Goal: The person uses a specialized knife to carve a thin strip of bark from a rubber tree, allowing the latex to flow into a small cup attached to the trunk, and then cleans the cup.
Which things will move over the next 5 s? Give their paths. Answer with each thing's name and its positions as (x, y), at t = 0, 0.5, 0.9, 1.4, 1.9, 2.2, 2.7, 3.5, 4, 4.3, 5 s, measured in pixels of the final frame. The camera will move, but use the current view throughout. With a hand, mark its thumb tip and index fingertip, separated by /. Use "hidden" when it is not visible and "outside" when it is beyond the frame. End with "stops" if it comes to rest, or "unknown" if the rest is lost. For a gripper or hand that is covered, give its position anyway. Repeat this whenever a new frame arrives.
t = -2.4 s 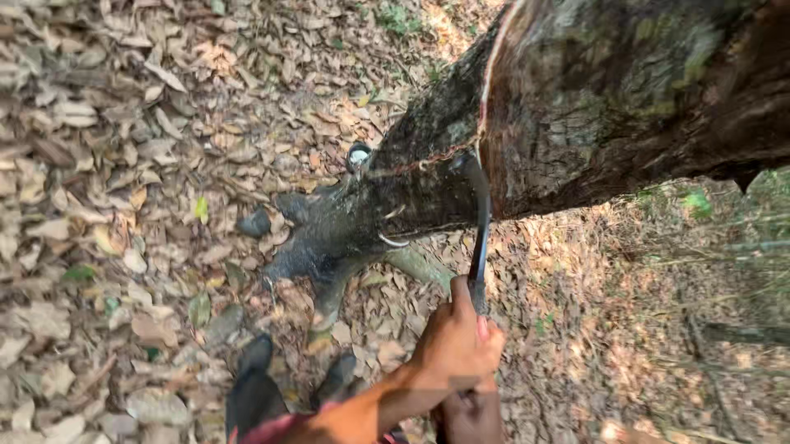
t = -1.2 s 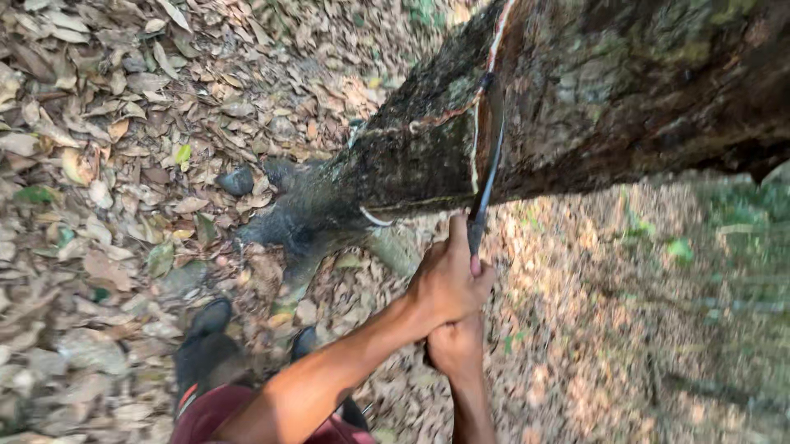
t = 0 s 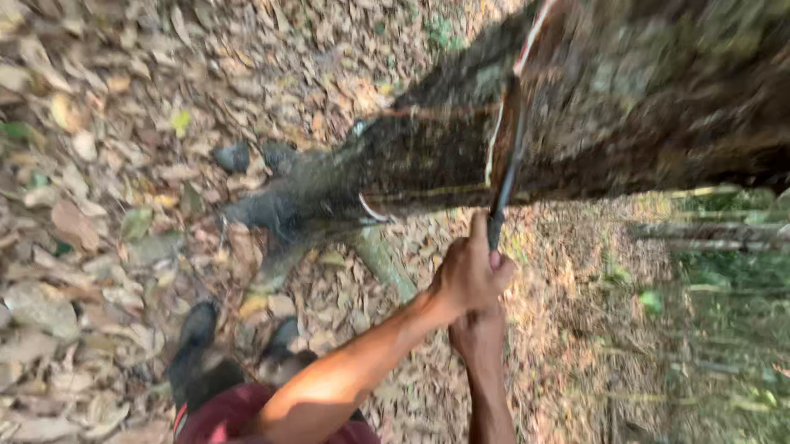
curved rubber tapping knife: (496, 220) (507, 227) (501, 246) (502, 236) (507, 235) (497, 229) (482, 239) (524, 283) (492, 263) (469, 263) (495, 290)
thin strip of bark: (432, 113) (432, 113) (432, 113) (432, 113) (432, 113) (432, 113) (432, 113) (432, 113) (448, 181) (423, 217) hidden
left hand: (507, 263)/(494, 237) (525, 273)/(506, 245) (520, 294)/(494, 264) (522, 285)/(503, 261) (518, 264)/(501, 246) (522, 262)/(503, 245) (513, 262)/(497, 254) (515, 276)/(500, 264) (463, 210)/(453, 207) (420, 237)/(417, 233) (441, 203)/(427, 198)
right hand: (452, 286)/(459, 281) (471, 291)/(476, 280) (463, 330)/(474, 300) (472, 318)/(468, 305) (486, 303)/(494, 275) (482, 286)/(478, 272) (470, 284)/(474, 276) (513, 353)/(530, 301) (489, 330)/(502, 291) (481, 317)/(482, 290) (458, 334)/(493, 313)

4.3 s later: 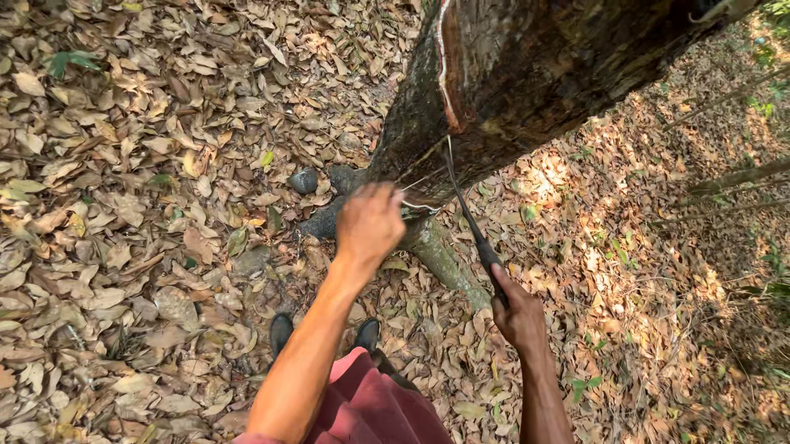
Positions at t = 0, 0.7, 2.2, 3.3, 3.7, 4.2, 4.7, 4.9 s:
curved rubber tapping knife: (479, 237) (509, 261) (527, 333) (503, 257) (501, 258) (524, 248) (555, 206) (549, 212)
left hand: (394, 193)/(395, 192) (422, 166)/(411, 165) (455, 329)/(455, 315) (384, 186)/(383, 173) (386, 181)/(387, 181) (413, 163)/(410, 162) (404, 230)/(391, 213) (415, 220)/(388, 197)
right hand: (498, 294)/(496, 264) (470, 309)/(509, 287) (499, 346)/(514, 338) (464, 278)/(471, 282) (460, 282)/(467, 287) (478, 270)/(486, 266) (526, 229)/(531, 221) (525, 241)/(529, 234)

